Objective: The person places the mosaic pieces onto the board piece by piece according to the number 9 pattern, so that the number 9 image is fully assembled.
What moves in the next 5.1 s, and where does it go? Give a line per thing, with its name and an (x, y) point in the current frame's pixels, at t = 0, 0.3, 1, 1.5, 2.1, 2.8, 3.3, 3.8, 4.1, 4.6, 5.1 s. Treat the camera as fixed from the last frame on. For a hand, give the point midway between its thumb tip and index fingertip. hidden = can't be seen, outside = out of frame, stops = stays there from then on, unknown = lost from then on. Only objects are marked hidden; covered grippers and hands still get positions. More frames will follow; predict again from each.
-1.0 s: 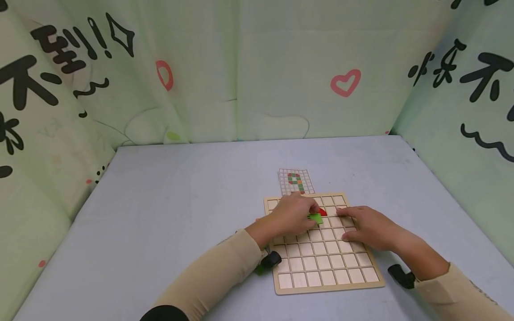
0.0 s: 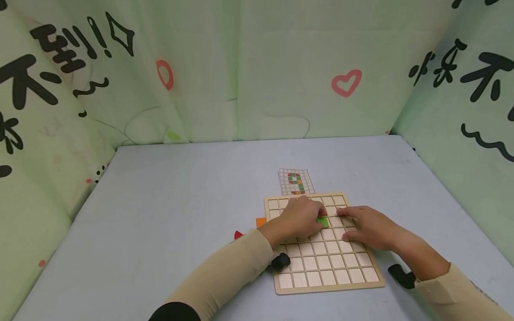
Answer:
left hand: (333, 219) (334, 219) (335, 219) (335, 219) (329, 215) (312, 214) (298, 213) (281, 211) (276, 213) (272, 217) (271, 221)

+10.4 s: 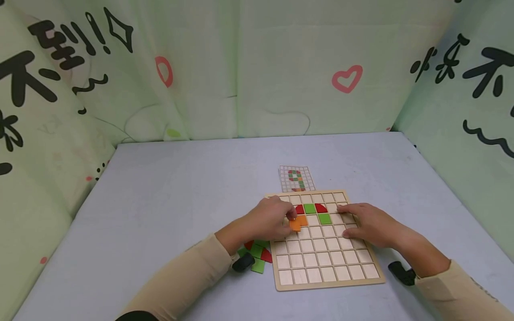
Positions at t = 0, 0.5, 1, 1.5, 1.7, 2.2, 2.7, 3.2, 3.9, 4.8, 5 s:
orange square tile: (295, 226) (308, 230) (314, 231) (319, 232) (321, 232) (324, 232) (327, 231) stops
left hand: (302, 223) (317, 226) (321, 227) (326, 229) (328, 229) (331, 229) (333, 228) (335, 228) (336, 227) stops

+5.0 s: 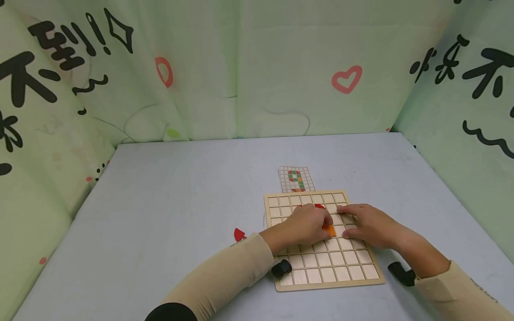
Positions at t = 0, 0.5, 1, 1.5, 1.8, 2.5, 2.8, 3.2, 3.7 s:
left hand: (339, 230) (341, 228) (333, 223) (319, 219) (306, 218) (277, 219) (273, 220) (275, 225) (275, 232)

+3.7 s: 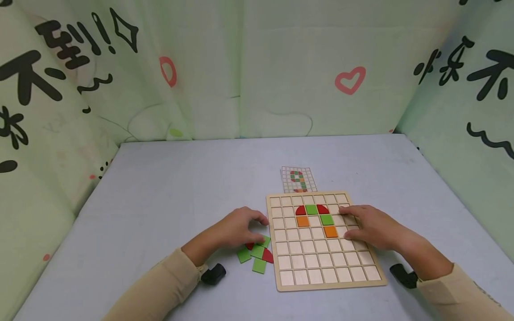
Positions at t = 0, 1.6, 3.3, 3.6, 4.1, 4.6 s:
green square tile: (264, 242) (262, 234) (282, 231) (289, 232) (299, 233) (304, 233)
left hand: (277, 232) (273, 232) (292, 230) (299, 231) (309, 232) (313, 232)

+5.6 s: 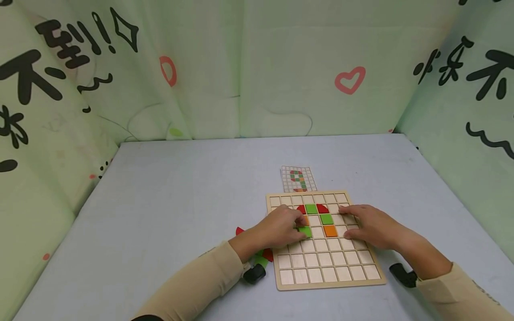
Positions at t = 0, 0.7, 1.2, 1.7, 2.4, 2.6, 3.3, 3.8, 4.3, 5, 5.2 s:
green square tile: (306, 232) (305, 232) (306, 232) (307, 233) (307, 232) (310, 232) (316, 232) stops
left hand: (315, 231) (314, 231) (315, 232) (316, 232) (317, 230) (321, 231) (325, 231) (327, 231) (329, 232) (321, 223) (309, 218)

